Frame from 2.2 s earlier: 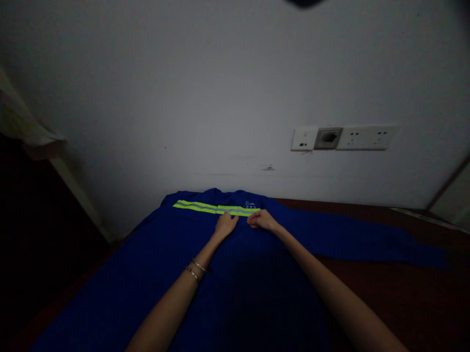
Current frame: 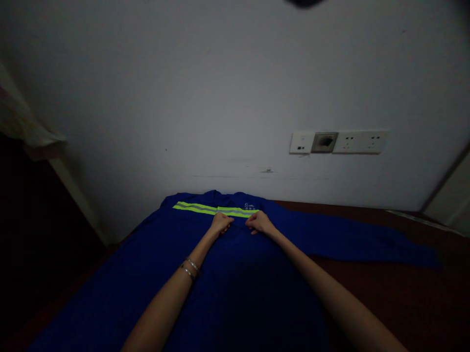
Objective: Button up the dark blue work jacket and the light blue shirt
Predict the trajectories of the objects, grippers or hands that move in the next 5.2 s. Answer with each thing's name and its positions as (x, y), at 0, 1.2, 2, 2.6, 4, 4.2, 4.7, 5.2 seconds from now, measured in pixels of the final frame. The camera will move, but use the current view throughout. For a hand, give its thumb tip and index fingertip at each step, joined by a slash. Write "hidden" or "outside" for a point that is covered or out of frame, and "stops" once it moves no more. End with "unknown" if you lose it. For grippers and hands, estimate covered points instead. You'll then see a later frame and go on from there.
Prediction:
dark blue work jacket with reflective stripes: (211, 273) (212, 273) (211, 274) (212, 275) (206, 269) (206, 269) (207, 266) (209, 263)
left hand: (234, 218)/(230, 225) (233, 217)/(229, 221) (236, 212)/(232, 216) (232, 213)/(229, 216) (214, 218)/(213, 221) stops
right hand: (246, 226)/(247, 225) (249, 225)/(248, 225) (247, 223)/(246, 223) (249, 222)/(248, 222) (247, 224)/(247, 226) (235, 217)/(234, 219) (217, 216)/(216, 216) (217, 215)/(217, 216)

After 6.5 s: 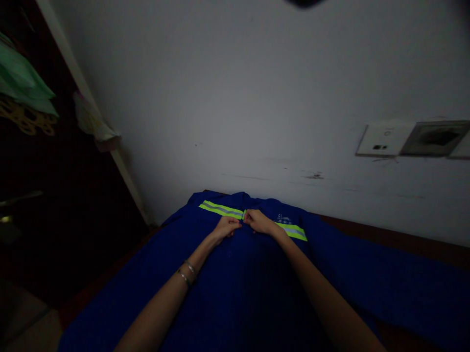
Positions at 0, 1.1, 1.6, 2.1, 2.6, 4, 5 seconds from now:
left hand: (242, 226)/(240, 227) (237, 224)/(242, 226) (242, 235)/(246, 241) (240, 225)/(243, 224) (241, 224)/(242, 224) (202, 221)/(203, 223) (211, 219)/(208, 224)
right hand: (246, 222)/(245, 222) (241, 221)/(246, 225) (242, 225)/(246, 227) (244, 222)/(245, 223) (243, 219)/(246, 221) (214, 221)/(214, 226) (211, 221)/(212, 225)

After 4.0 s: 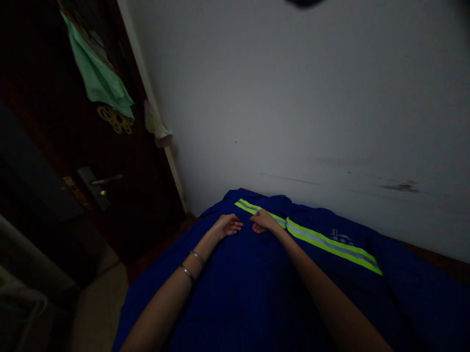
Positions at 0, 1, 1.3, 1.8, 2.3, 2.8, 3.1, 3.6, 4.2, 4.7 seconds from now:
left hand: (237, 218)/(239, 220) (247, 218)/(244, 223) (246, 218)/(243, 222) (247, 215)/(240, 219) (239, 216)/(242, 218) (238, 221)/(250, 215) (239, 220)/(245, 217) (246, 222)/(249, 223) (250, 224)/(246, 234) (297, 249)/(290, 257)
right hand: (250, 220)/(251, 225) (247, 220)/(247, 224) (250, 221)/(250, 225) (250, 219)/(250, 222) (247, 220)/(249, 221) (247, 219)/(251, 219) (250, 218)/(250, 222) (252, 218)/(250, 221) (271, 192)/(269, 195) (340, 255)/(340, 257)

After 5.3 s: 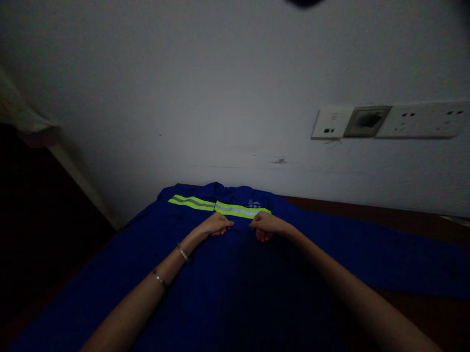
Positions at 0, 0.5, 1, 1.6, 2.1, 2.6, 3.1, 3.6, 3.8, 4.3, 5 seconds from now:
left hand: (236, 223)/(226, 230) (235, 222)/(227, 229) (233, 221)/(227, 227) (238, 214)/(229, 221) (235, 209)/(227, 217) (235, 209)/(227, 215) (234, 208)/(225, 215) (234, 208)/(225, 215) (234, 208)/(225, 215) (241, 222)/(242, 225) (246, 227)/(248, 231)
right hand: (250, 228)/(253, 231) (249, 229)/(254, 233) (250, 227)/(253, 233) (248, 226)/(252, 230) (252, 227)/(251, 218) (253, 229)/(247, 220) (256, 225)/(248, 218) (257, 224)/(249, 218) (257, 224)/(249, 219) (258, 223)/(251, 214) (256, 223)/(251, 213)

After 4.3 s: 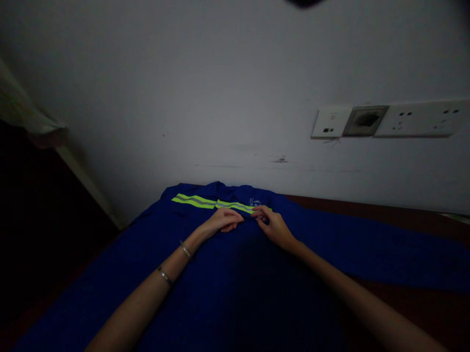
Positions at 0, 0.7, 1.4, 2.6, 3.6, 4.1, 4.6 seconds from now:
dark blue work jacket with reflective stripes: (211, 269) (212, 270) (211, 270) (212, 269) (205, 280) stops
left hand: (243, 219)/(244, 222) (248, 223)/(249, 227) (249, 224)/(249, 229) (249, 225)/(249, 226) (203, 232)/(198, 241) (200, 241)/(201, 245) (203, 248)/(198, 253)
right hand: (259, 220)/(252, 211) (258, 220)/(252, 210) (254, 218)/(252, 219) (259, 213)/(259, 214) (217, 237)/(216, 237) (204, 245)/(204, 245) (205, 243)/(207, 246)

